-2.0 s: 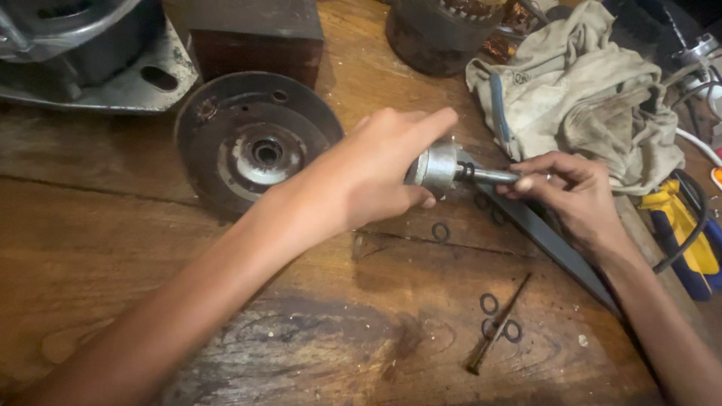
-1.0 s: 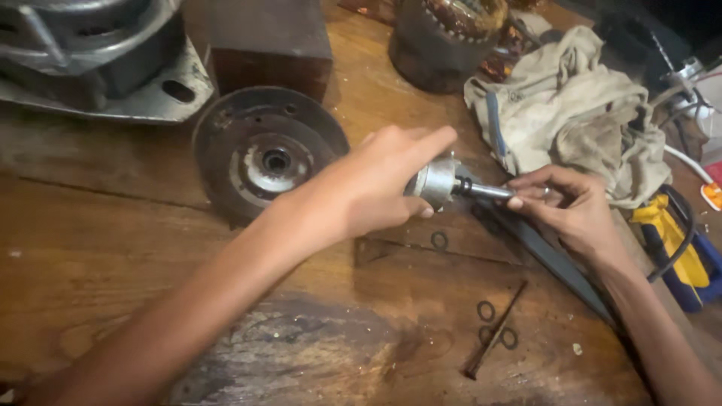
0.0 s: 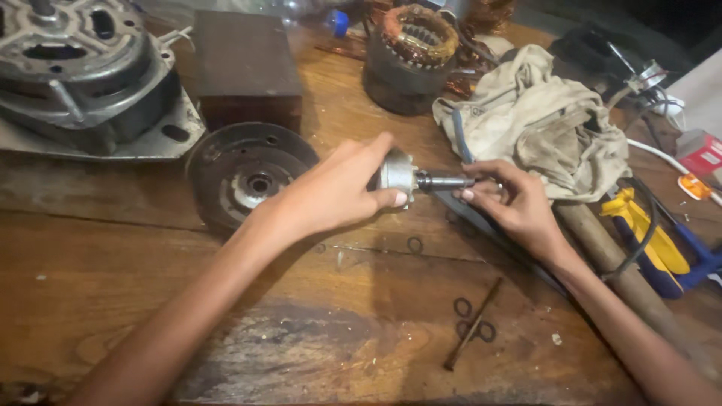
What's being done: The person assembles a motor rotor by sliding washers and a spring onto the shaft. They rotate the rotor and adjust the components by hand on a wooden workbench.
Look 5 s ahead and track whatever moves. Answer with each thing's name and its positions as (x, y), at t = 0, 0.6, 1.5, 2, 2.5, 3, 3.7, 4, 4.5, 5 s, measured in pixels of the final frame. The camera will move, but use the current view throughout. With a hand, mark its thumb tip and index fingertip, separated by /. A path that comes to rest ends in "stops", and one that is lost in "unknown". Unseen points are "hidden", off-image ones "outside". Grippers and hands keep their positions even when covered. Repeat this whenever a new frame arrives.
metal motor rotor with shaft: (398, 177) (399, 181) (401, 177) (404, 181) (397, 180) (389, 187) (393, 190) (393, 193) (377, 197) (381, 198)
small black ring washer: (467, 183) (456, 188) (458, 184) (444, 188) (436, 186) (424, 199) (432, 198) (430, 200) (415, 207) (413, 209)
left hand: (402, 198)/(393, 158) (403, 196)/(400, 156) (406, 195)/(401, 160) (408, 199)/(401, 158) (402, 199)/(395, 163) (389, 212)/(396, 166) (393, 219)/(393, 174) (389, 222)/(389, 173) (377, 229)/(386, 174) (381, 230)/(398, 178)
right hand: (470, 193)/(467, 171) (460, 199)/(460, 186) (464, 193)/(460, 179) (451, 196)/(449, 182) (441, 195)/(440, 180) (429, 188)/(421, 189) (439, 209)/(441, 191) (436, 210)/(435, 194) (428, 204)/(416, 196) (421, 205)/(416, 200)

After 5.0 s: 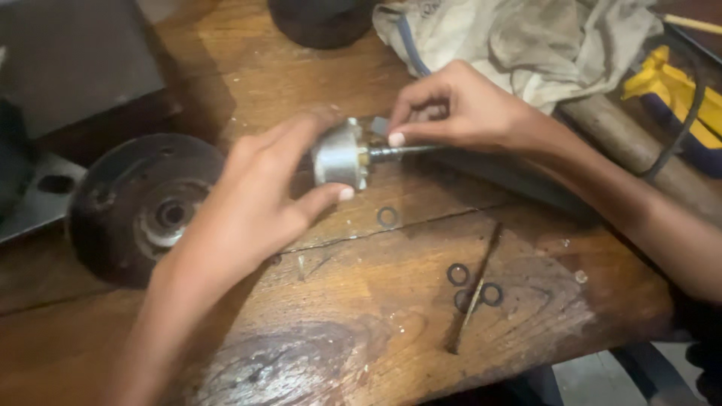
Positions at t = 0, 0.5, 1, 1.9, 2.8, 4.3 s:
metal motor rotor with shaft: (341, 157) (345, 149) (348, 144) (344, 151) (354, 146) (363, 139)
small black ring washer: (390, 151) (405, 136) (401, 133) (399, 136) (401, 131) hidden
left hand: (352, 194)/(354, 126) (356, 183)/(346, 125) (361, 178)/(351, 121) (352, 187)/(336, 136) (365, 184)/(346, 136) (375, 168)/(348, 124)
right hand: (397, 144)/(393, 138) (419, 144)/(408, 124) (413, 142)/(407, 122) (412, 155)/(398, 125) (410, 144)/(399, 119) (414, 210)/(402, 200)

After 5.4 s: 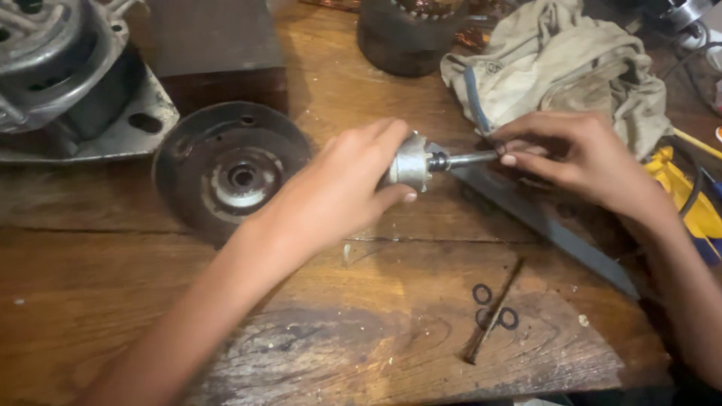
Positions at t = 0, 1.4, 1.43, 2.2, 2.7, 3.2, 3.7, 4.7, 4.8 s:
metal motor rotor with shaft: (411, 164) (412, 164) (412, 163) (393, 159) (401, 153) (390, 149) (395, 160) (401, 165) (401, 165)
small black ring washer: (499, 153) (483, 159) (483, 159) (472, 156) (470, 151) (459, 144) (462, 160) (444, 166) (443, 166)
left hand: (413, 196)/(402, 155) (413, 196)/(404, 160) (413, 196)/(404, 161) (402, 185)/(391, 144) (409, 173)/(393, 144) (398, 154)/(384, 122) (402, 156)/(389, 128) (410, 165)/(397, 129) (409, 167)/(396, 131)
right hand: (508, 157)/(496, 136) (487, 164)/(478, 152) (486, 165)/(478, 154) (465, 169)/(460, 143) (472, 155)/(465, 151) (460, 157)/(458, 131) (463, 161)/(458, 162) (449, 174)/(441, 157) (451, 175)/(444, 156)

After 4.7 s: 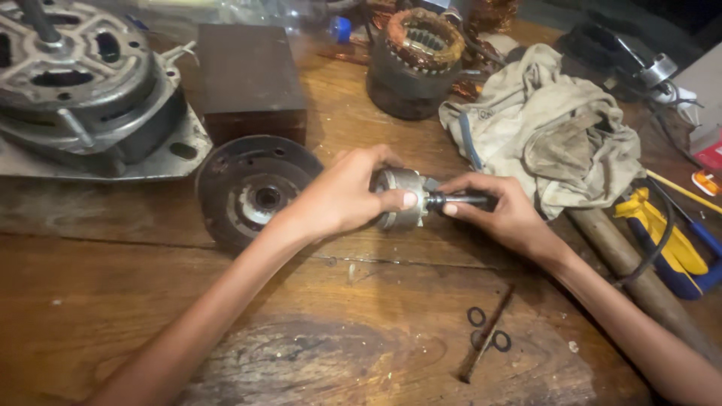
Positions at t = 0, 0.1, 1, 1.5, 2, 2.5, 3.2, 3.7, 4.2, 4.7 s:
metal motor rotor with shaft: (403, 198) (402, 199) (391, 205) (386, 206) (394, 205) (403, 203) (404, 201) stops
small black ring washer: (442, 201) (441, 201) (434, 206) (425, 208) (434, 208) (442, 206) hidden hidden hidden hidden
small black ring washer: (476, 316) (476, 316) (476, 316) (476, 316) (476, 316) (476, 316) hidden hidden hidden (491, 202)
left hand: (411, 199)/(400, 167) (410, 201)/(399, 168) (398, 211)/(385, 177) (394, 212)/(379, 179) (401, 212)/(391, 175) (413, 208)/(399, 174) (413, 212)/(400, 170) stops
right hand: (447, 209)/(440, 193) (448, 209)/(443, 192) (438, 222)/(434, 196) (428, 219)/(430, 197) (436, 220)/(440, 198) (447, 220)/(449, 198) (483, 325)/(486, 304) (476, 324)/(470, 305) (487, 298)/(483, 248) (497, 222)/(493, 198)

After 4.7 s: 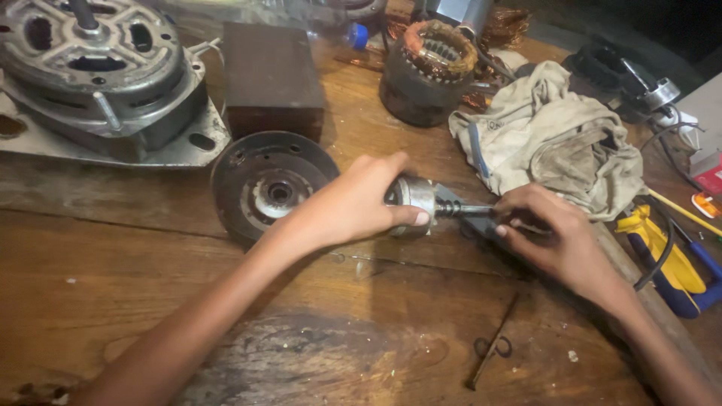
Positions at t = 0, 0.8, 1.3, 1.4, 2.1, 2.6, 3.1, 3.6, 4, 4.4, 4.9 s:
small black ring washer: (496, 212) (499, 219) (497, 219) (496, 217) (498, 216) (485, 218) (482, 215) (470, 215) (465, 214) (464, 214) (461, 220)
left hand: (423, 218)/(408, 177) (425, 224)/(412, 180) (423, 223)/(413, 182) (422, 221)/(410, 181) (426, 219)/(418, 177) (423, 219)/(418, 179) (427, 220)/(419, 174) (431, 223)/(419, 179) (428, 224)/(416, 181) (424, 226)/(407, 188) (424, 238)/(412, 192)
right hand: (501, 232)/(497, 209) (500, 230)/(497, 213) (499, 231)/(496, 213) (499, 231)/(497, 211) (500, 226)/(498, 207) (490, 227)/(486, 206) (484, 225)/(482, 204) (478, 227)/(473, 205) (470, 228)/(468, 205) (469, 227)/(463, 208) (466, 235)/(460, 214)

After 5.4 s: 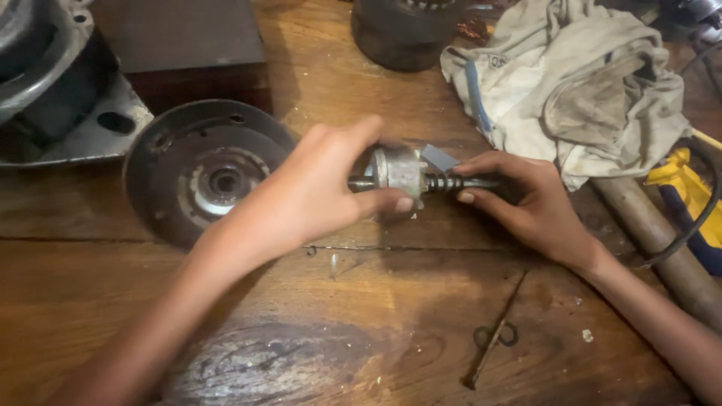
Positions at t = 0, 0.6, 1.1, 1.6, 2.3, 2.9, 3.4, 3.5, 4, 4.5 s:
metal motor rotor with shaft: (399, 182) (388, 181) (388, 178) (385, 175) (387, 173) (387, 175) (390, 173) (390, 174) (391, 173) (398, 171)
small black ring washer: (507, 334) (507, 334) (507, 334) (507, 334) (507, 249) (507, 185) (499, 183) (499, 182) (497, 179) (497, 174)
left hand: (412, 208)/(395, 156) (398, 207)/(387, 154) (399, 200)/(388, 142) (391, 195)/(384, 136) (396, 194)/(387, 133) (396, 198)/(382, 129) (397, 195)/(389, 136) (399, 195)/(392, 135) (397, 194)/(386, 142) (405, 188)/(392, 137)
right hand: (465, 197)/(460, 171) (456, 199)/(448, 169) (521, 255)/(502, 243) (497, 341)/(492, 299) (514, 339)/(509, 298) (510, 192)/(498, 174) (498, 184)/(495, 160) (496, 186)/(494, 163) (494, 183)/(490, 165) (497, 176)/(497, 157)

